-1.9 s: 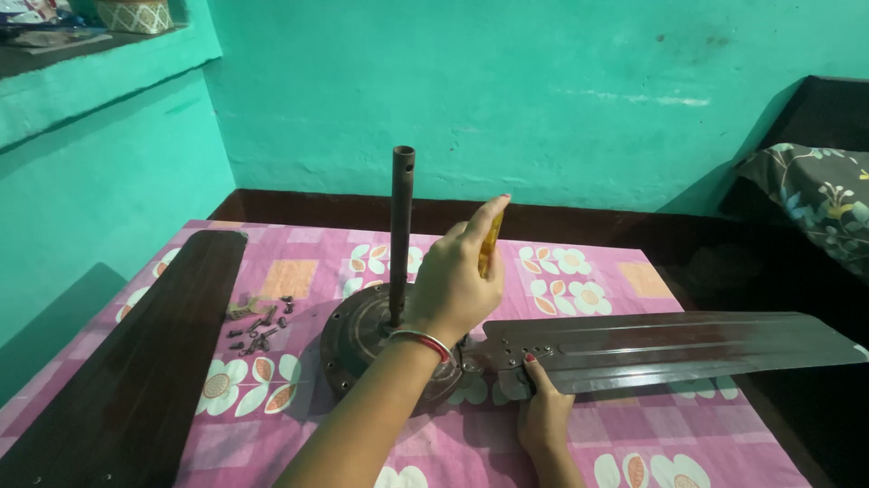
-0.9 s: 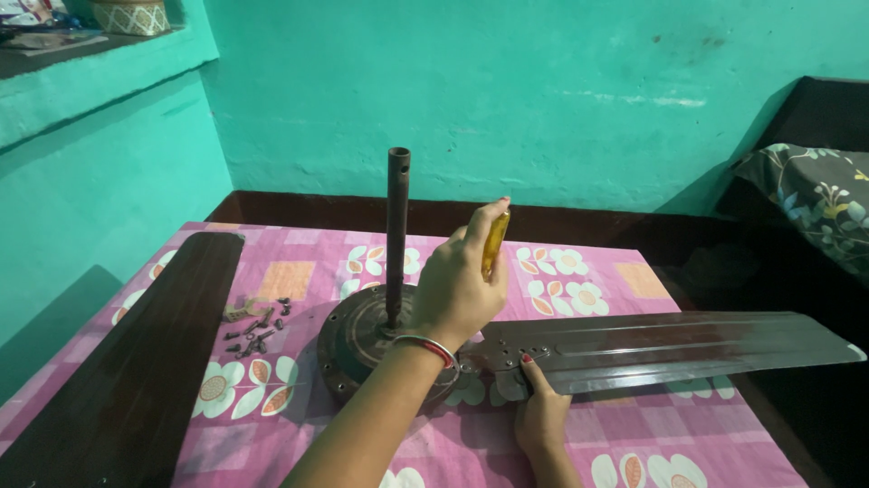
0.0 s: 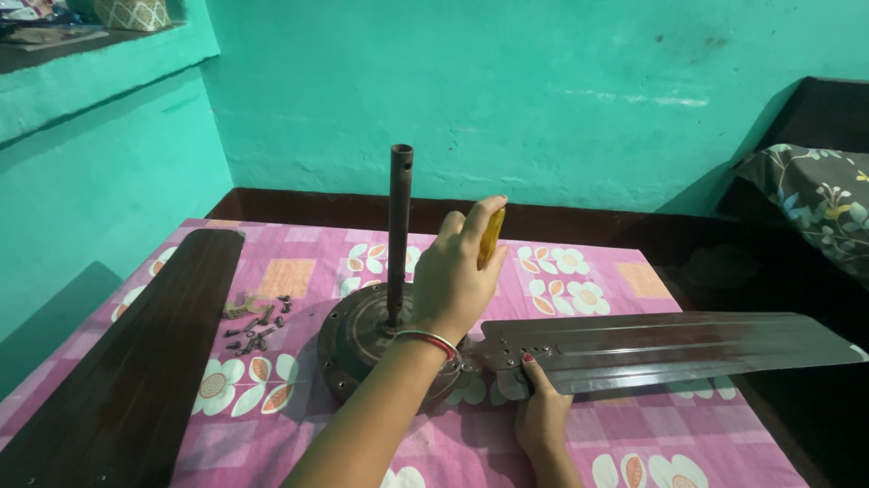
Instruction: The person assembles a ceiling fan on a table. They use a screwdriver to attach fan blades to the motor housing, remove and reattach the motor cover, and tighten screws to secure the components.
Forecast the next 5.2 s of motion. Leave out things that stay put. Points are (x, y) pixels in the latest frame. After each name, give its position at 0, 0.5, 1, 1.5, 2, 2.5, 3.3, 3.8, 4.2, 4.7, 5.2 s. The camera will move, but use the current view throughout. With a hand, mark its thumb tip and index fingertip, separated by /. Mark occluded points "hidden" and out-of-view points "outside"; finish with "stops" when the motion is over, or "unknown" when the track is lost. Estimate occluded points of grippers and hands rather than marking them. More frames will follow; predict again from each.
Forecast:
right hand: (523, 368)/(527, 358) (530, 387)/(523, 356) (530, 363)/(536, 355) (520, 371)/(522, 357) (522, 363)/(525, 354) (529, 359)/(535, 350) (529, 361)/(533, 353) (530, 360)/(538, 351) (531, 363)/(538, 355) (524, 370)/(526, 354) (535, 390)/(524, 357)

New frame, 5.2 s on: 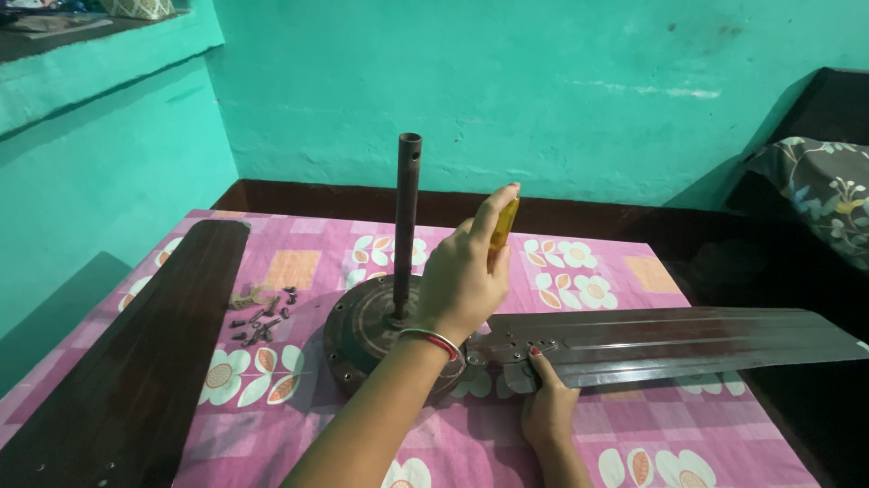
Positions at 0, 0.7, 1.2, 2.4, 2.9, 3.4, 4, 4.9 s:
left hand: (509, 243)/(512, 182) (510, 241)/(515, 181) (513, 246)/(511, 188) (504, 241)/(512, 179) (509, 247)/(513, 187) (512, 249)/(510, 186) (503, 244)/(510, 181) (496, 250)/(489, 186)
right hand: (541, 386)/(531, 353) (535, 377)/(531, 352) (535, 377)/(532, 353) (535, 357)/(540, 349) (531, 363)/(531, 353) (539, 387)/(531, 354) (530, 360)/(532, 353) (534, 355)/(541, 347)

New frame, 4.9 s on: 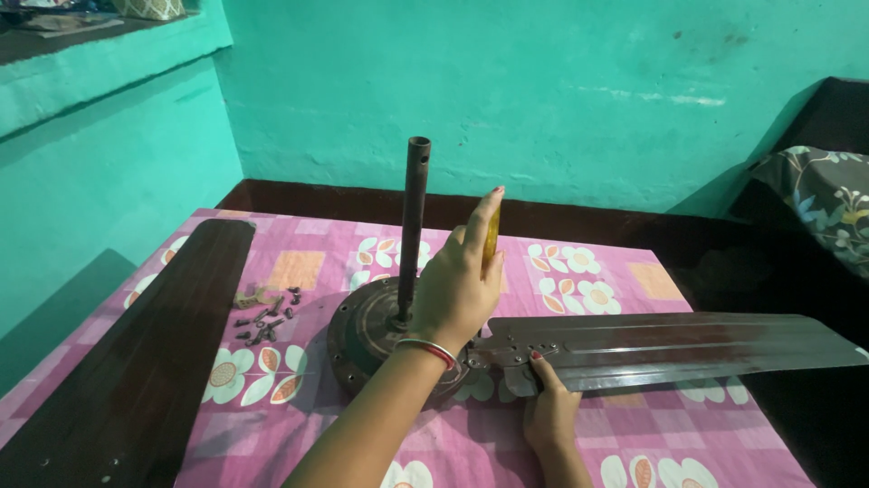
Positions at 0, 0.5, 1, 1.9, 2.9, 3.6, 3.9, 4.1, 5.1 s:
yellow-handled screwdriver: (490, 247) (463, 272) (464, 329) (458, 333) (448, 339) (358, 335) (222, 317) (204, 317) (207, 313)
brown metal fan blade: (671, 348) (669, 346) (654, 347) (644, 354) stops
small dark screw: hidden hidden hidden (481, 343) (478, 350) (369, 330) (314, 321) (285, 316) (240, 301)
left hand: (501, 254)/(495, 190) (477, 264)/(455, 210) (468, 340)/(461, 330) (465, 336)/(467, 332) (464, 341)/(458, 333) (364, 354)/(364, 324) (241, 315)/(228, 297) (215, 322)/(204, 308) (210, 320)/(203, 309)
right hand: (537, 359)/(544, 351) (537, 359)/(543, 350) (540, 387)/(532, 359) (557, 363)/(606, 360) (486, 364)/(485, 342) (446, 358)/(445, 342) (319, 345)/(315, 333) (292, 324)/(289, 310) (257, 312)/(235, 303)

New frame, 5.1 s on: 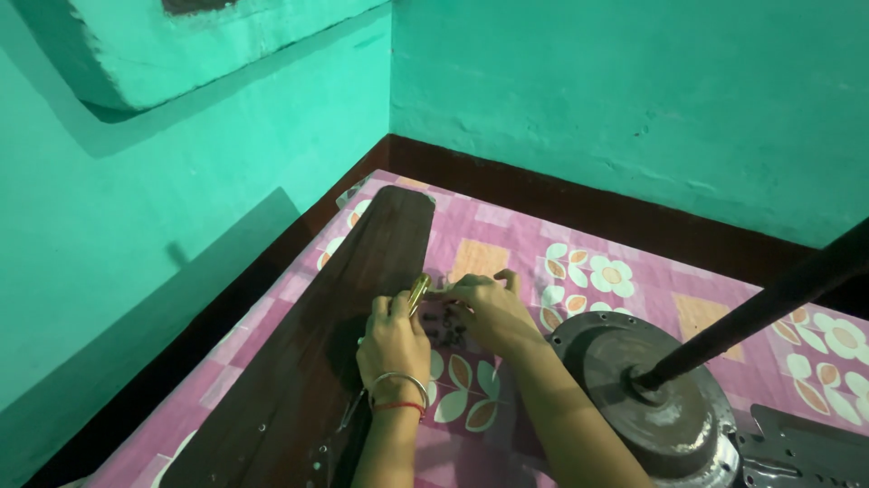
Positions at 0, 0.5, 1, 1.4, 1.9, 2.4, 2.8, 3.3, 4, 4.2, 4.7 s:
yellow-handled screwdriver: (413, 304) (414, 303) (471, 302) (514, 363) (511, 395) stops
brown metal fan blade: (815, 458) (815, 458) (815, 458) (815, 458) (860, 469) outside outside (748, 443) (766, 395) (775, 352) (775, 222)
left hand: (415, 312)/(408, 298) (415, 315)/(408, 296) (474, 316)/(461, 296) (530, 360)/(516, 358) (695, 419)/(685, 417) outside/(849, 424) (844, 433)/(804, 422) (820, 438)/(761, 415) outside/(817, 388) outside/(821, 347) outside/(799, 214)
right hand: (457, 313)/(436, 298) (456, 303)/(444, 295) (495, 326)/(490, 315) (662, 445)/(665, 434) outside outside outside outside outside outside outside

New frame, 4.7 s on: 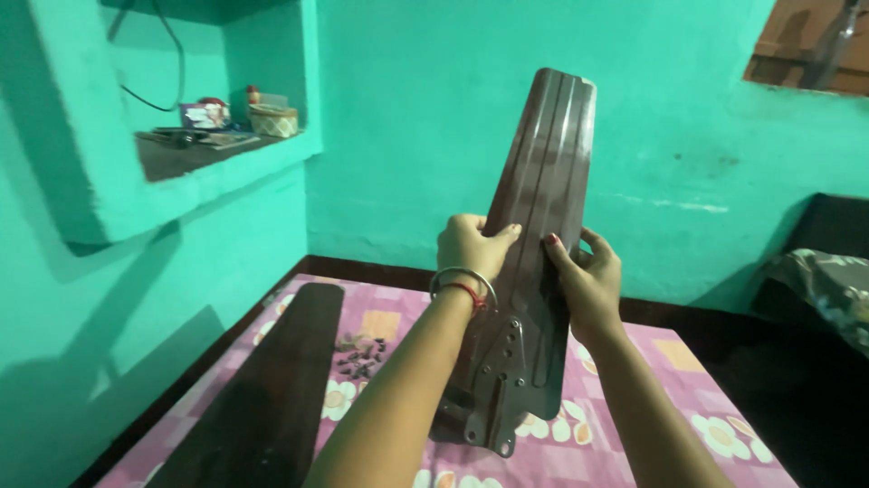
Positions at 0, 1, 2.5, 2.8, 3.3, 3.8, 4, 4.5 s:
brown metal fan blade: (535, 251) (312, 306) (339, 355) stops
motor cover with downrod: (448, 413) (448, 413) (448, 413) (498, 346) (505, 351) (504, 346) (502, 344) (501, 339)
left hand: (518, 227)/(487, 228) (293, 281)/(275, 285) (448, 352)/(443, 356) (451, 356)/(446, 345) (449, 354)/(449, 346) (445, 362)/(442, 348) (454, 371)/(439, 359) (449, 367)/(444, 351)
right hand: (551, 239)/(565, 225) (320, 277)/(344, 265) (495, 348)/(498, 344) (548, 356)/(548, 345) (562, 363)/(543, 361) (570, 355)/(545, 352) (569, 355)/(544, 352) (528, 349)/(539, 329)

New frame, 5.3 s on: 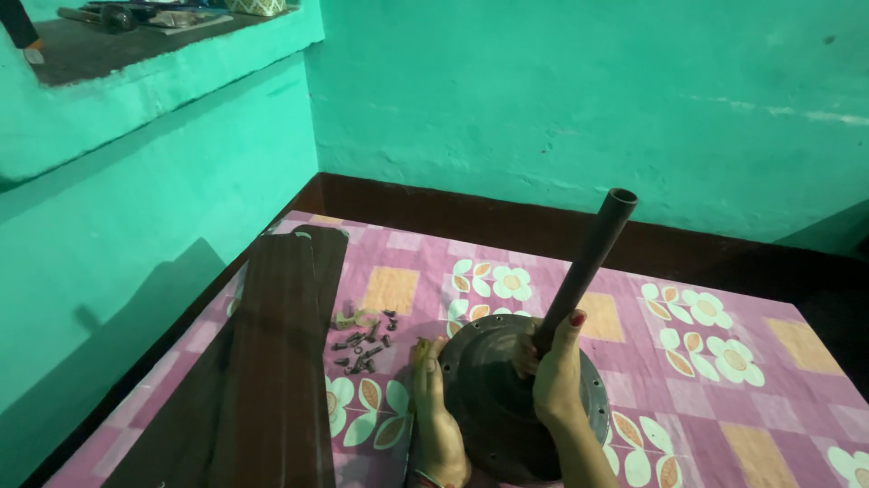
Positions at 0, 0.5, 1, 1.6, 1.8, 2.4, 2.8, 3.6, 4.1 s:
motor cover with downrod: (524, 390) (524, 387) (523, 385) (540, 372) (556, 381) (678, 476) outside outside (719, 466)
left hand: (428, 362)/(442, 339) (427, 352)/(454, 330) (418, 352)/(449, 332) (419, 349)/(446, 333) (416, 347)/(442, 332) (429, 352)/(454, 335) (441, 353)/(456, 336) (658, 461)/(639, 397) (706, 405)/(656, 422)
right hand: (581, 321)/(540, 358) (599, 332)/(545, 359) (601, 329)/(549, 361) (695, 345)/(603, 363) (729, 351)/(620, 375) outside/(761, 448) (856, 420)/(759, 454) (808, 382)/(752, 409) (755, 362)/(702, 375)

